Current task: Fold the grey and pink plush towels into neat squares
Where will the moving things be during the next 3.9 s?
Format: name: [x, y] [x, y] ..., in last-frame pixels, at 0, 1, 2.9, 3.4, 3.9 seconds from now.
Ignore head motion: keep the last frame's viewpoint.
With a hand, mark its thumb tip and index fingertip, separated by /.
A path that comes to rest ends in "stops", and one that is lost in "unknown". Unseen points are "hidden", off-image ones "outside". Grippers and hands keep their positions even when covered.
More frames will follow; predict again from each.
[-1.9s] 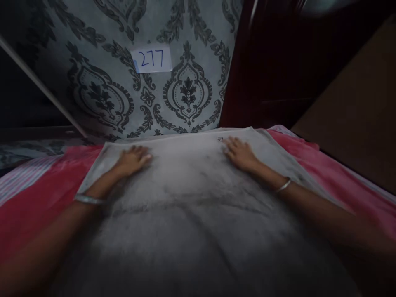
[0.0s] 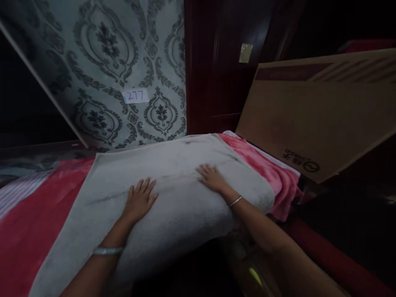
grey plush towel: [170, 191] [172, 183] [156, 191] [169, 199] [178, 194]
right hand: [200, 179]/[198, 170] [210, 153]/[209, 148] [255, 175]/[255, 170] [248, 187]/[247, 178] [242, 190]/[240, 180]

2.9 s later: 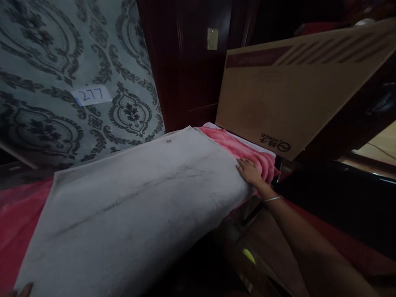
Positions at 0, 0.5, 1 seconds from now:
grey plush towel: [139, 202] [151, 211] [162, 202]
right hand: [237, 165]/[237, 160] [232, 179]/[230, 170] [227, 183]/[225, 173]

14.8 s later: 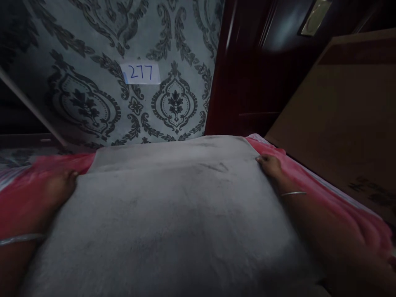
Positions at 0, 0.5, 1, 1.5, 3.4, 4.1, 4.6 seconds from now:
grey plush towel: [173, 223] [174, 226] [177, 210] [178, 220] [178, 226] [194, 248] [203, 252]
right hand: [257, 159]/[256, 160] [237, 163]/[234, 157] [224, 160]/[222, 159] [255, 204]/[250, 187] [322, 224]/[322, 228] [265, 271]/[256, 257] [265, 269]/[255, 252]

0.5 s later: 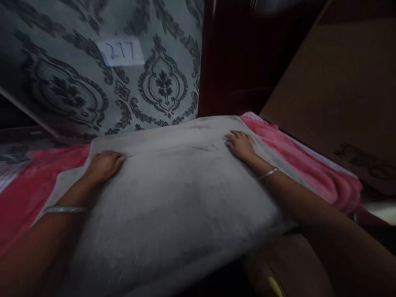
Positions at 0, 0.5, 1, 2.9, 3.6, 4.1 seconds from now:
grey plush towel: [173, 202] [174, 188] [175, 195] [174, 199] [188, 213] [196, 214]
right hand: [228, 141]/[226, 136] [216, 140]/[214, 140] [244, 176]/[240, 162] [299, 185]/[300, 189] [248, 224]/[243, 216] [249, 223]/[242, 213]

